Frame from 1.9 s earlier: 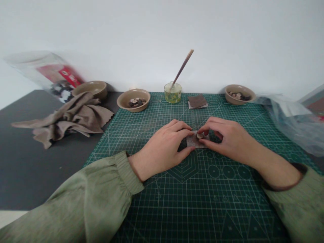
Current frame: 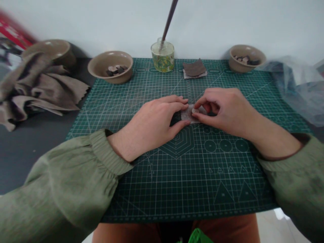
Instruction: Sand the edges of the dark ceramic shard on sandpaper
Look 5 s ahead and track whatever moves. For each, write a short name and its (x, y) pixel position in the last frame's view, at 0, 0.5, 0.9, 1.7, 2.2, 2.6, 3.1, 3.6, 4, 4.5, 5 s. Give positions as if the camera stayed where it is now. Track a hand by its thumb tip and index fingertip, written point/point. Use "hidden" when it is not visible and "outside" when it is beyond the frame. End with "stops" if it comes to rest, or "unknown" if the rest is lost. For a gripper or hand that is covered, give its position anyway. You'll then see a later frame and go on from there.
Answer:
dark round ceramic shard: (195, 111) (194, 118) (196, 112) (193, 119) (188, 116) (201, 100) (203, 106) (207, 107) (209, 108) (209, 110) (208, 112)
left hand: (188, 122)/(189, 109) (187, 122)/(188, 108) (187, 122)/(189, 108) (187, 123)/(188, 108) (187, 123)/(188, 109) (200, 115)/(197, 99) (197, 114)/(200, 102) (203, 118)/(201, 103) (203, 120)/(201, 104) (203, 114)/(201, 105) (203, 124)/(201, 107)
right hand: (193, 116)/(195, 115) (192, 118)/(194, 116) (193, 116)/(195, 115) (193, 118)/(195, 116) (193, 119)/(194, 116) (201, 112)/(205, 99) (205, 122)/(206, 100) (208, 122)/(209, 100) (209, 126)/(209, 102) (208, 128)/(208, 105) (209, 127)/(211, 106)

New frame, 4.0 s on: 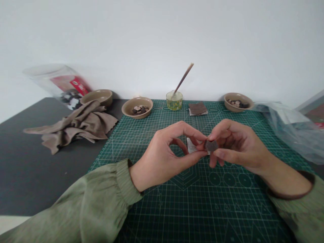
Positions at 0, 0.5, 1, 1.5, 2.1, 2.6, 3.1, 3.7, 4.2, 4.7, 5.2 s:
left hand: (208, 155)/(205, 142) (207, 150)/(205, 143) (208, 158)/(205, 145) (208, 159)/(206, 145) (209, 160)/(205, 145) (207, 161)/(206, 145) (211, 154)/(205, 135) (214, 148)/(203, 138) (210, 159)/(204, 142) (207, 157)/(202, 143) (208, 156)/(204, 144)
right hand: (213, 160)/(212, 141) (212, 161)/(211, 143) (213, 161)/(213, 145) (213, 160)/(212, 145) (214, 160)/(212, 145) (213, 161)/(212, 145) (216, 151)/(211, 136) (213, 154)/(211, 139) (213, 158)/(212, 141) (210, 152)/(207, 141) (211, 151)/(209, 142)

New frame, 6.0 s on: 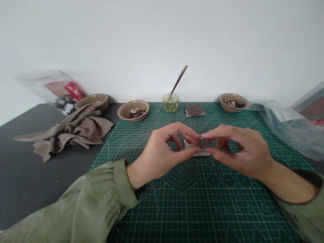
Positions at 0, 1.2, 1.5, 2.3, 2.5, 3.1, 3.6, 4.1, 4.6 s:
dark round ceramic shard: (204, 142) (204, 144) (194, 130) (190, 127) (192, 131) (194, 132) (188, 122) stops
brown-stained sandpaper square: (194, 109) (194, 109) (194, 109) (194, 109) (191, 110) (193, 107) (202, 102) (205, 161) (196, 158)
left hand: (204, 150)/(198, 141) (204, 151)/(199, 141) (196, 139)/(190, 129) (191, 133)/(186, 127) (192, 137)/(189, 131) (192, 138)/(191, 132) (188, 128)/(185, 122) stops
right hand: (208, 147)/(203, 140) (207, 149)/(204, 138) (204, 156)/(199, 134) (202, 100)/(203, 95) (198, 113)/(198, 110) (195, 106)/(195, 108) (214, 94)/(216, 98) (208, 143)/(207, 143) (196, 170)/(192, 140)

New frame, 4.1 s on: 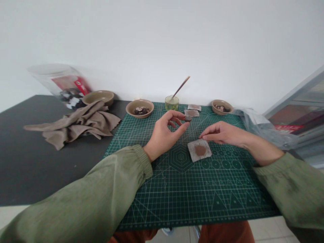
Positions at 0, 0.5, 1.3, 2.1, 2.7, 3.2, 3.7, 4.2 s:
dark round ceramic shard: (188, 119) (189, 120) (197, 132) (199, 139) (201, 133) (205, 126) (203, 130) (196, 142)
brown-stained sandpaper square: (199, 150) (193, 148) (191, 147) (194, 148) (195, 143) (195, 147) (196, 145) (193, 142)
left hand: (188, 124)/(186, 119) (189, 125)/(186, 120) (194, 145)/(194, 133) (193, 157)/(193, 146) (193, 153)/(192, 144) (195, 159)/(194, 144) (193, 153)/(191, 144) (192, 149)/(193, 140)
right hand: (202, 137)/(200, 138) (192, 158)/(190, 135) (198, 136)/(198, 130) (202, 143)/(196, 139) (202, 138)/(198, 134) (206, 130)/(204, 125) (204, 135)/(202, 129) (198, 144)/(196, 142)

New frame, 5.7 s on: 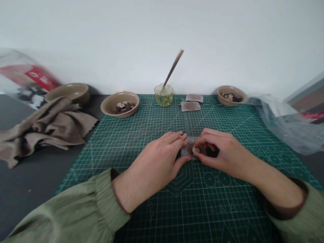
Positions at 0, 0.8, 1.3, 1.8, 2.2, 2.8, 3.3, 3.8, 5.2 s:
dark round ceramic shard: (196, 151) (194, 145) (198, 149) (189, 148) (195, 152) (193, 153) (191, 144) (199, 146) (203, 137)
left hand: (188, 156)/(190, 141) (187, 156)/(190, 142) (188, 156)/(190, 141) (187, 156)/(189, 140) (187, 156)/(188, 140) (186, 156)/(187, 141) (186, 156)/(188, 141) (187, 156)/(188, 142) (199, 159)/(199, 132)
right hand: (195, 151)/(195, 149) (195, 150)/(197, 148) (196, 150)/(197, 148) (194, 150)/(195, 149) (196, 151)/(196, 149) (195, 152)/(196, 151) (195, 150)/(196, 149) (195, 149)/(196, 148) (202, 144)/(204, 138)

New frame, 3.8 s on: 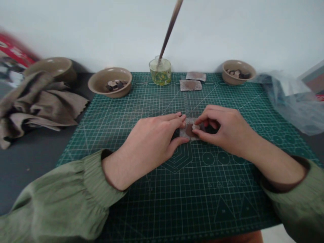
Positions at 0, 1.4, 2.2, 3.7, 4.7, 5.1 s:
dark round ceramic shard: (195, 128) (200, 116) (202, 126) (206, 133) (205, 131) (204, 136)
left hand: (183, 137)/(184, 124) (195, 140)/(195, 111) (196, 133)/(198, 121) (204, 144)/(199, 127) (204, 142)/(199, 125) (200, 138)/(198, 129)
right hand: (191, 130)/(192, 130) (198, 123)/(200, 117) (201, 141)/(203, 119) (204, 147)/(207, 125) (203, 144)/(207, 124) (202, 146)/(203, 129)

